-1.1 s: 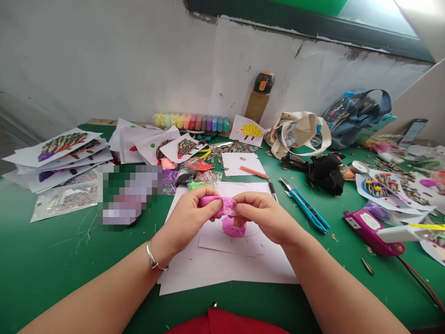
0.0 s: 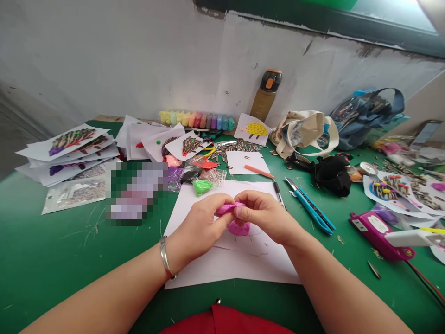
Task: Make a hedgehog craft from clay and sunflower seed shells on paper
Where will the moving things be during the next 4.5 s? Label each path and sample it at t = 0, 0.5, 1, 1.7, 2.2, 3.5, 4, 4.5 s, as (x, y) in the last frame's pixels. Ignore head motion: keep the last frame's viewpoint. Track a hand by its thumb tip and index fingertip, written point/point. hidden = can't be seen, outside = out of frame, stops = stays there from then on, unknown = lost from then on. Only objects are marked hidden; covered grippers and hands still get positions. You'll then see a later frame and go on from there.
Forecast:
plastic packet of pink clay: (227, 210) (228, 208) (227, 209) (208, 180) (208, 176) (228, 206) (211, 181) (204, 164)
left hand: (234, 211)/(237, 213) (234, 211)/(238, 211) (233, 210)/(237, 210) (215, 183)/(209, 175) (211, 176)/(206, 168) (238, 208)/(234, 197) (214, 176)/(212, 173) (201, 167)/(200, 154)
right hand: (234, 209)/(233, 209) (238, 212)/(234, 209) (239, 210)/(233, 211) (251, 187)/(246, 192) (250, 193)/(246, 186) (234, 199)/(245, 209) (247, 193)/(243, 189) (248, 189)/(247, 189)

